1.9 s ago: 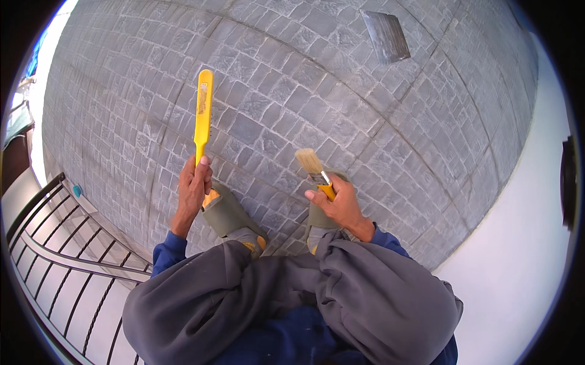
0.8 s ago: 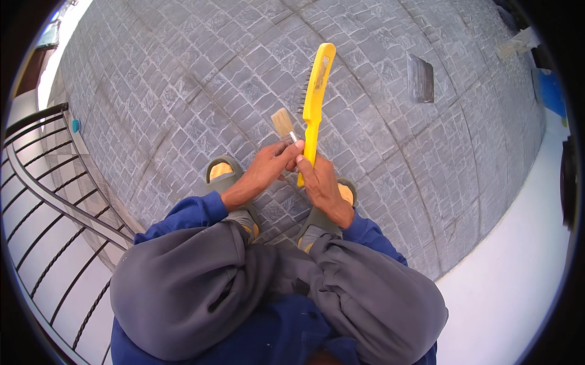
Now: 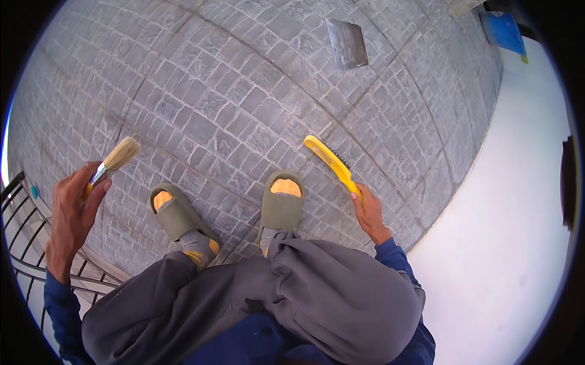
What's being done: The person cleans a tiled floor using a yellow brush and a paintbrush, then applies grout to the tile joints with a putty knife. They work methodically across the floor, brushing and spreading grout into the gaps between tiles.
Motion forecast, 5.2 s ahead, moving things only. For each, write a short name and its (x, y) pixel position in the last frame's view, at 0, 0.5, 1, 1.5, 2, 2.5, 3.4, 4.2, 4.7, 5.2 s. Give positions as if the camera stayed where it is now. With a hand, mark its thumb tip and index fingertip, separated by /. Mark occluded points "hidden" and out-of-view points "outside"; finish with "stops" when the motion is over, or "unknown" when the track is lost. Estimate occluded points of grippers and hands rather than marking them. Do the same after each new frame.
yellow wire brush: (337, 168) (290, 120) (286, 119) (283, 106) (304, 144) (318, 179) (348, 189) (356, 158) stops
paintbrush with yellow handle: (101, 172) (133, 185) (151, 173) (152, 170) (148, 167) (143, 167) (125, 179) (108, 196) (114, 183) (139, 160)
flat rectangular metal putty knife: (347, 44) (347, 44) (347, 44) (347, 44) (347, 44) (347, 44) (347, 44) (341, 44) (350, 79) (308, 148)
left hand: (105, 181)/(99, 169) (137, 200)/(131, 183) (157, 187)/(151, 168) (162, 184)/(154, 165) (158, 178)/(151, 160) (154, 181)/(145, 163) (130, 188)/(123, 173) (115, 202)/(108, 181) (122, 190)/(115, 169) (149, 171)/(140, 151)
right hand: (352, 193)/(356, 183) (308, 154)/(316, 140) (298, 152)/(307, 143) (294, 140)/(304, 134) (312, 174)/(320, 173) (326, 206)/(334, 206) (352, 206)/(361, 200) (337, 49)/(362, 46) (354, 99)/(360, 97) (301, 162)/(286, 142)

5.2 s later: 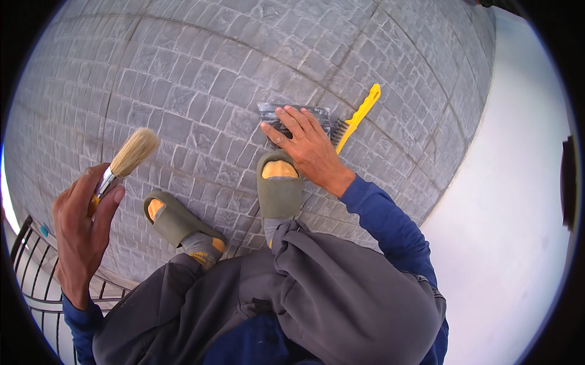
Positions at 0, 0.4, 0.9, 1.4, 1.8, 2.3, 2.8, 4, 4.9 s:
paintbrush with yellow handle: (108, 182) (105, 190) (107, 186) (113, 181) (109, 183) (112, 177) (114, 176) (117, 170) (111, 169)
right hand: (291, 140)/(268, 122) (279, 127)/(263, 105) (270, 129)/(262, 104) (269, 124)/(265, 98) (274, 125)/(270, 99) (267, 128)/(262, 102) (265, 125)/(263, 99) (268, 127)/(266, 100) (265, 123)/(264, 97)

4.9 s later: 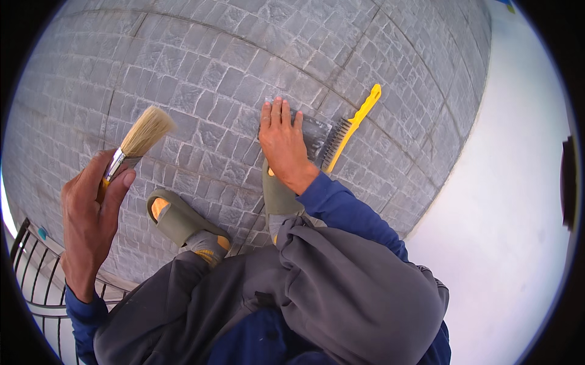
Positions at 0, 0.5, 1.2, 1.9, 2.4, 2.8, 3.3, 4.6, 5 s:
paintbrush with yellow handle: (120, 164) (122, 164) (125, 164) (142, 104) (160, 107) (139, 104) (124, 84) (114, 5) (138, 7)
flat rectangular metal putty knife: (301, 131) (297, 131) (295, 116) (241, 155) (241, 172) (249, 165) (251, 151) (220, 204) (285, 92)
left hand: (133, 176)/(122, 163) (132, 176)/(122, 161) (135, 177)/(124, 163) (173, 114)/(169, 115) (198, 134)/(177, 126) (179, 125)/(161, 122) (154, 98)/(134, 93) (120, 17)/(118, 27) (138, 24)/(130, 25)
right hand: (270, 121)/(270, 96) (269, 127)/(269, 100) (275, 116)/(273, 90) (235, 133)/(234, 136) (242, 122)/(238, 149) (251, 121)/(258, 140) (257, 109)/(254, 125) (228, 213)/(245, 186) (237, 93)/(260, 60)

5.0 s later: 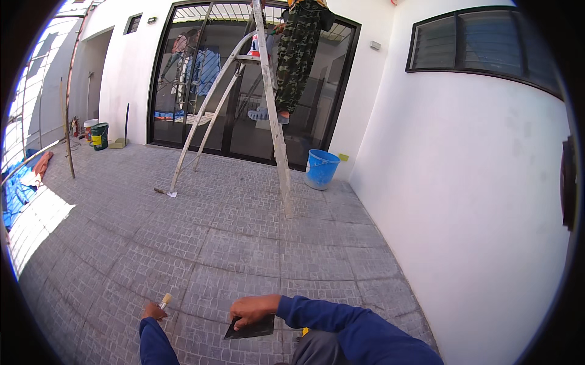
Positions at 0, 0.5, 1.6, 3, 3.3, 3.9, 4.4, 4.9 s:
paintbrush with yellow handle: (163, 306) (167, 304) (144, 273) (80, 215) (100, 214) (149, 226) stops
flat rectangular metal putty knife: (250, 328) (240, 326) (269, 285) (264, 309) (271, 312) (272, 320) (275, 322) (267, 323)
left hand: (165, 316)/(160, 315) (170, 315)/(165, 314) (149, 279)/(145, 283) (76, 201)/(87, 206) (98, 202)/(108, 207) (145, 216)/(158, 215) stops
right hand: (238, 330)/(241, 323) (230, 322)/(233, 317) (282, 280)/(279, 284) (276, 306)/(275, 308) (280, 306)/(279, 309) (282, 314)/(281, 318) (285, 315)/(285, 320) (274, 315)/(275, 320)

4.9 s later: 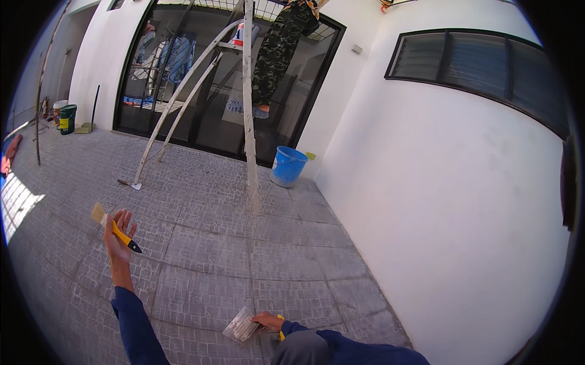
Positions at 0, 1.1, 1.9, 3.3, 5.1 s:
paintbrush with yellow handle: (113, 226) (119, 230) (81, 217) (159, 147) hidden
flat rectangular metal putty knife: (241, 326) (249, 326) (234, 320) hidden (170, 244)
left hand: (107, 215)/(119, 211) (112, 219)/(127, 216) (79, 201)/(91, 201) (160, 136)/(171, 146) unknown
right hand: (248, 318)/(249, 322) (259, 318)/(259, 322) (239, 310)/(240, 315) (232, 313)/(234, 314) (171, 242)/(177, 240)

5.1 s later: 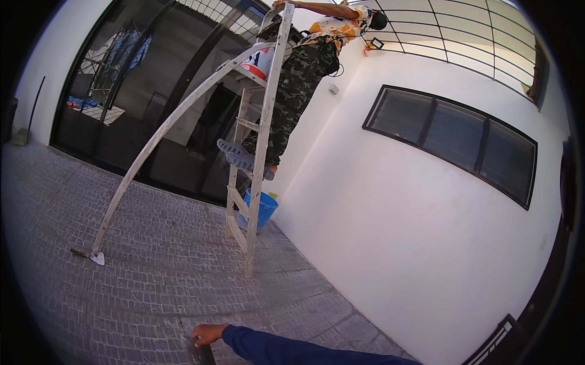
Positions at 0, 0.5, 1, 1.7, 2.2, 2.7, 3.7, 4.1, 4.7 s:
flat rectangular metal putty knife: (201, 352) (137, 297) (144, 323) (141, 330) (134, 343) (97, 270) (108, 330) stops
right hand: (197, 347)/(201, 341) (136, 294)/(142, 287) (145, 319)/(148, 319) (148, 328)/(149, 329) (137, 345)/(143, 345) (108, 272)/(109, 277) (83, 265)/(85, 253) (82, 261)/(80, 252) (79, 258)/(75, 252)

